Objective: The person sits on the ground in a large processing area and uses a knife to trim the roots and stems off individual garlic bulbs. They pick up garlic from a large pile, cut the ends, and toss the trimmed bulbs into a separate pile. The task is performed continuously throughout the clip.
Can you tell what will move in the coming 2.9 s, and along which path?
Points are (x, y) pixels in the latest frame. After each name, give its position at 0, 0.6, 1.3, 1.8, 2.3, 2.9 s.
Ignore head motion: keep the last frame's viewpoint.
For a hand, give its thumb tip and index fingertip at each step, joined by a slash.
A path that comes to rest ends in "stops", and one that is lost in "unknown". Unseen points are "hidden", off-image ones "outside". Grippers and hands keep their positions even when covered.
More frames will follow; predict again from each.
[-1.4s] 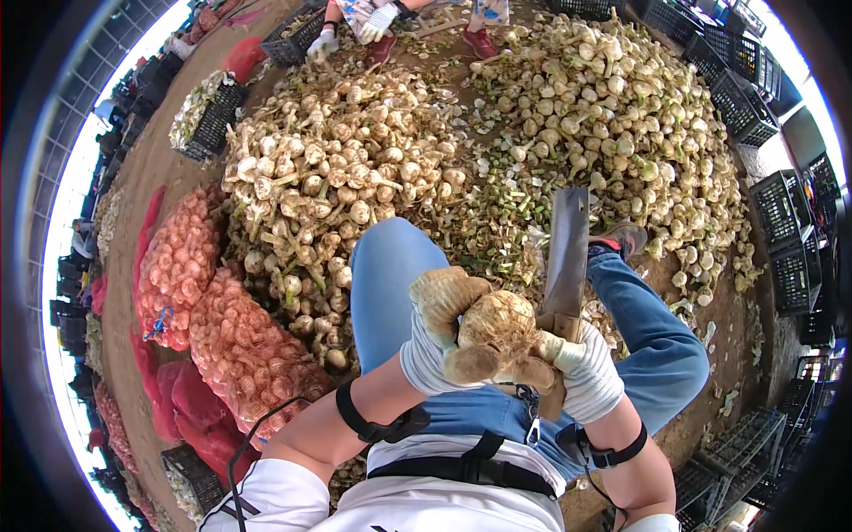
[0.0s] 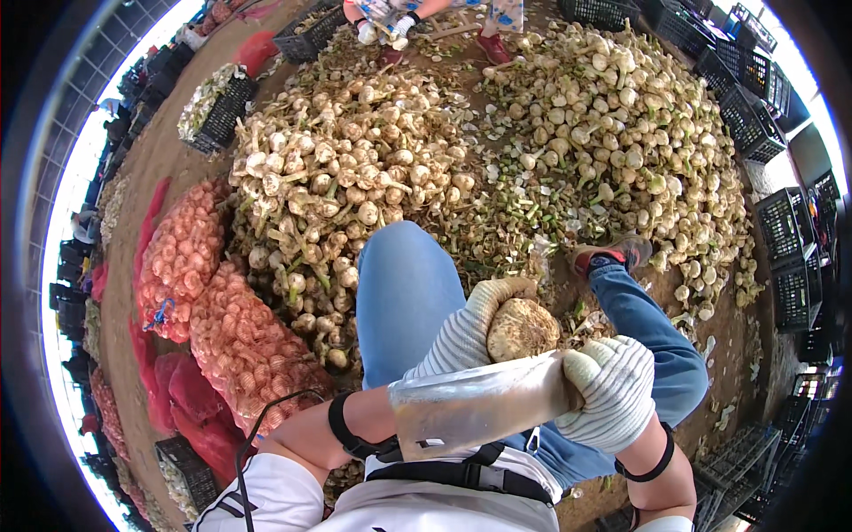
garlic bulb: (522, 332) (510, 334) (510, 306) (516, 332) (537, 378) (527, 335)
broad steel knife: (490, 402) (562, 334) (492, 376) (486, 406) (566, 320) (497, 407)
left hand: (541, 352)/(528, 287) (544, 359)/(517, 290) (530, 352)/(511, 267) (543, 365)/(519, 291) (560, 394)/(559, 325) (548, 353)/(528, 299)
right hand: (562, 395)/(570, 374) (594, 325)/(602, 321) (559, 357)/(565, 349) (554, 384)/(564, 366) (606, 330)/(615, 334) (558, 381)/(565, 364)

